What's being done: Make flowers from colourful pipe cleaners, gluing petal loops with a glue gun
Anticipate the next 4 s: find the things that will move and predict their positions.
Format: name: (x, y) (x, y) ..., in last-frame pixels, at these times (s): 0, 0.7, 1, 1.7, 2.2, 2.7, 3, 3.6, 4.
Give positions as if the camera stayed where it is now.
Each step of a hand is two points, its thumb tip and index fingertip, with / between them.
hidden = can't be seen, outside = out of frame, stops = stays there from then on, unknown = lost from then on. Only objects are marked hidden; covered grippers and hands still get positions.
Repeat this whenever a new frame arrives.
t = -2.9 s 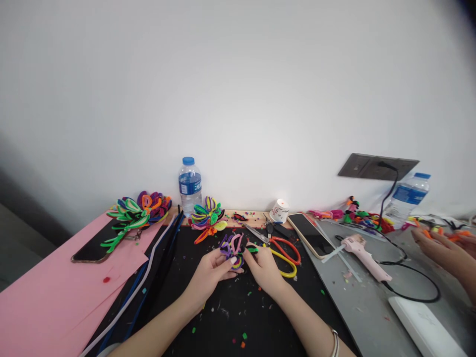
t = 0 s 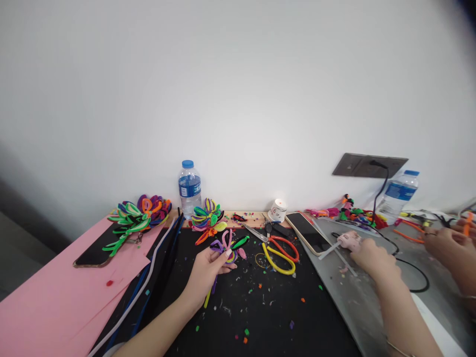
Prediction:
pink hot glue gun: (354, 245) (340, 228) (324, 234) (264, 255) stops
right hand: (351, 246)/(357, 245) (336, 236)/(342, 228) unknown

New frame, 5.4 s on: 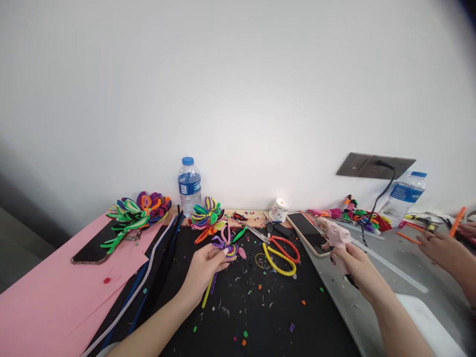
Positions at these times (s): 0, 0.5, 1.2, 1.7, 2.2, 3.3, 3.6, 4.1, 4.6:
purple, pink and green pipe-cleaner flower: (225, 245) (224, 244) (207, 231) (201, 227) (204, 229) (216, 235) (219, 237) (225, 241) (232, 252)
pink hot glue gun: (338, 239) (355, 242) (358, 250) stops
left hand: (229, 248)/(229, 250) (227, 247)/(228, 247) (212, 234)/(210, 230) (206, 231)/(207, 228) (209, 232)/(208, 228) (222, 239)/(218, 234) (225, 239)/(223, 237) (231, 244)/(227, 240) (240, 255)/(239, 252)
right hand: (331, 247)/(326, 247) (355, 251)/(357, 251) (291, 219)/(290, 226) (219, 227)/(216, 221) (237, 226)/(228, 221) (263, 249)/(250, 245) (255, 250)/(252, 253) (254, 245)/(249, 243) (250, 247)/(260, 254)

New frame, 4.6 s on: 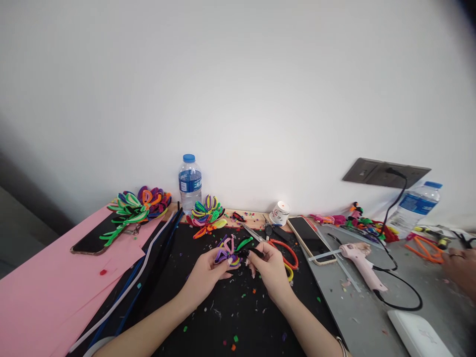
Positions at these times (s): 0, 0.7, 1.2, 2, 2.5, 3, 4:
right hand: (246, 250)/(256, 258) (245, 251)/(254, 261) (246, 254)/(254, 263) (244, 254)/(245, 261) (244, 255)/(249, 271) (245, 255)/(250, 271) (241, 263)/(242, 263)

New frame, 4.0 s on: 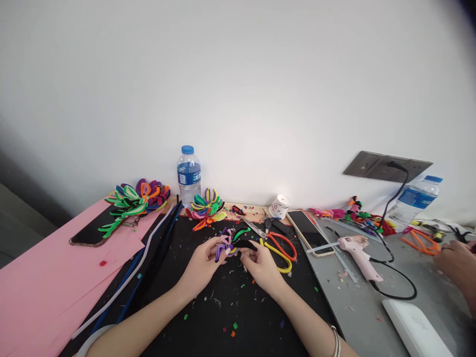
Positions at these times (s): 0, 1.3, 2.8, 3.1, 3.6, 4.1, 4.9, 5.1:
purple, pink and green pipe-cleaner flower: (225, 246) (222, 241) (214, 232) stops
black pipe-cleaner petal loop: (244, 245) (241, 245) (234, 234) stops
left hand: (231, 251)/(231, 246) (226, 243)/(228, 238) (220, 236)/(218, 234) stops
right hand: (240, 255)/(242, 255) (240, 257)/(246, 257) (252, 247)/(259, 242) (252, 252)/(256, 239) (250, 249)/(254, 243) (256, 240)/(261, 243) (260, 233)/(261, 238) (264, 230)/(264, 237)

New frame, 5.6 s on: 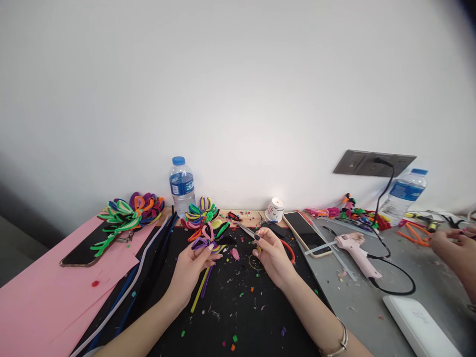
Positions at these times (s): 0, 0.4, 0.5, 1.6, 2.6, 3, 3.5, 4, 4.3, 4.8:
purple, pink and green pipe-cleaner flower: (208, 240) (208, 240) (208, 240) (225, 255) (226, 257) (224, 257) (223, 256) (228, 253) (226, 260) (225, 257)
black pipe-cleaner petal loop: (228, 240) (229, 239) (228, 239) (247, 262) (247, 264) (247, 266) (246, 265) (250, 252) (247, 259) (240, 252)
left hand: (215, 243)/(213, 242) (215, 244)/(213, 242) (215, 244)/(213, 242) (232, 261)/(231, 254) (230, 258)/(231, 255) (230, 258)/(230, 260) (229, 258)/(230, 259) (220, 253)/(230, 256) (227, 256)/(231, 264) (229, 256)/(228, 259)
right hand: (259, 237)/(263, 236) (255, 241)/(258, 238) (254, 242)/(257, 238) (241, 260)/(240, 268) (238, 262)/(235, 267) (238, 263)/(236, 270) (237, 261)/(235, 269) (239, 254)/(243, 262) (238, 266)/(238, 265) unknown

